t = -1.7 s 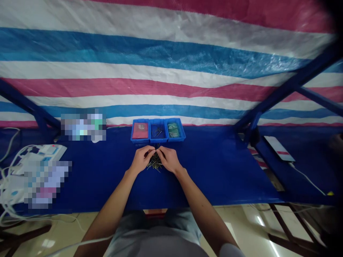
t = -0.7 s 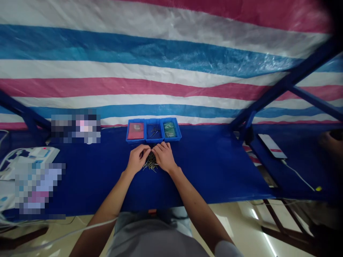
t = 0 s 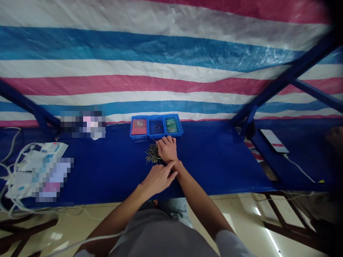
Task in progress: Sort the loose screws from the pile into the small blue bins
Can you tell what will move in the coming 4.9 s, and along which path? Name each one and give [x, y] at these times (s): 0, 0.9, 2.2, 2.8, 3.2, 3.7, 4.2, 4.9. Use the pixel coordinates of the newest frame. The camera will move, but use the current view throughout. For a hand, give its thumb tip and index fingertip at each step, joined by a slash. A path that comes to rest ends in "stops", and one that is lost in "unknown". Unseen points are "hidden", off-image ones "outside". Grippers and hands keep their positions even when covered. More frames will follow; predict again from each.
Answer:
left hand: [176, 172]/[177, 164] [152, 140]/[153, 139] [153, 145]/[155, 146] stops

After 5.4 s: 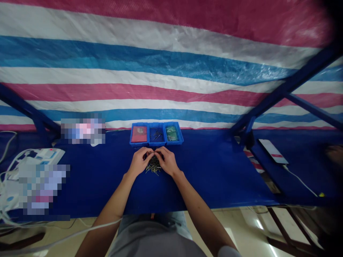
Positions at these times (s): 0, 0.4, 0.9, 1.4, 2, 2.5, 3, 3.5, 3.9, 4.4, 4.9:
right hand: [156, 153]/[154, 153] [157, 152]/[155, 154] [156, 153]/[155, 154] [157, 154]/[155, 154] [157, 154]/[155, 154] [156, 153]/[154, 153] [156, 153]/[155, 154] [156, 153]/[156, 156] [156, 153]/[157, 158] [157, 153]/[155, 155] [157, 152]/[158, 159]

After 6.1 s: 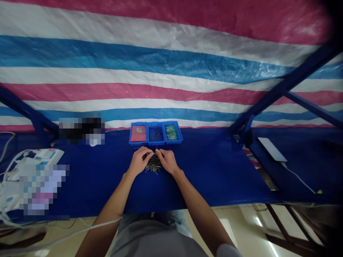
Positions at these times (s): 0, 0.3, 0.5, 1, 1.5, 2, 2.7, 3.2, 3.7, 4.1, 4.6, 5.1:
small dark screw: hidden hidden [155, 153] [155, 153] [156, 152] [158, 132] hidden hidden hidden hidden hidden hidden
left hand: [153, 154]/[153, 155] [153, 154]/[154, 155] [153, 154]/[153, 155] [153, 153]/[153, 155] [152, 153]/[152, 155] [145, 148]/[146, 153] [145, 147]/[145, 147] [151, 150]/[153, 150] [154, 154]/[155, 154] [154, 154]/[155, 154] [154, 154]/[155, 155] [155, 156]/[157, 156]
right hand: [156, 151]/[162, 160] [157, 150]/[162, 159] [157, 150]/[160, 158] [158, 151]/[157, 155] [160, 151]/[157, 152] [162, 134]/[160, 132] [162, 152]/[160, 151] [165, 150]/[162, 150] [162, 153]/[160, 153] [160, 153]/[158, 153] [159, 154]/[157, 155] [159, 156]/[156, 154]

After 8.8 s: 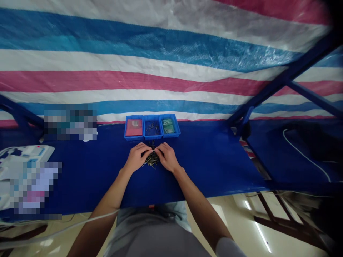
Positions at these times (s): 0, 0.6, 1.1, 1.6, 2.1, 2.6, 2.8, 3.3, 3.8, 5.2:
right hand: [156, 150]/[155, 154] [155, 152]/[153, 152] [156, 150]/[159, 157] [155, 152]/[153, 153] [155, 153]/[151, 150] [156, 152]/[152, 153] [156, 152]/[154, 155] [156, 150]/[161, 159] [155, 153]/[152, 153] [155, 153]/[154, 155]

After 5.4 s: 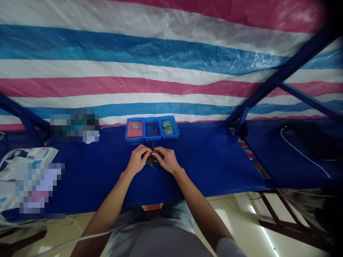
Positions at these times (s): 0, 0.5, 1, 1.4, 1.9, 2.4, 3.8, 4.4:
right hand: [154, 153]/[153, 153] [156, 152]/[154, 155] [154, 153]/[154, 152] [156, 152]/[155, 155] [155, 153]/[153, 152] [156, 151]/[158, 158] [157, 150]/[160, 157] [156, 152]/[153, 152]

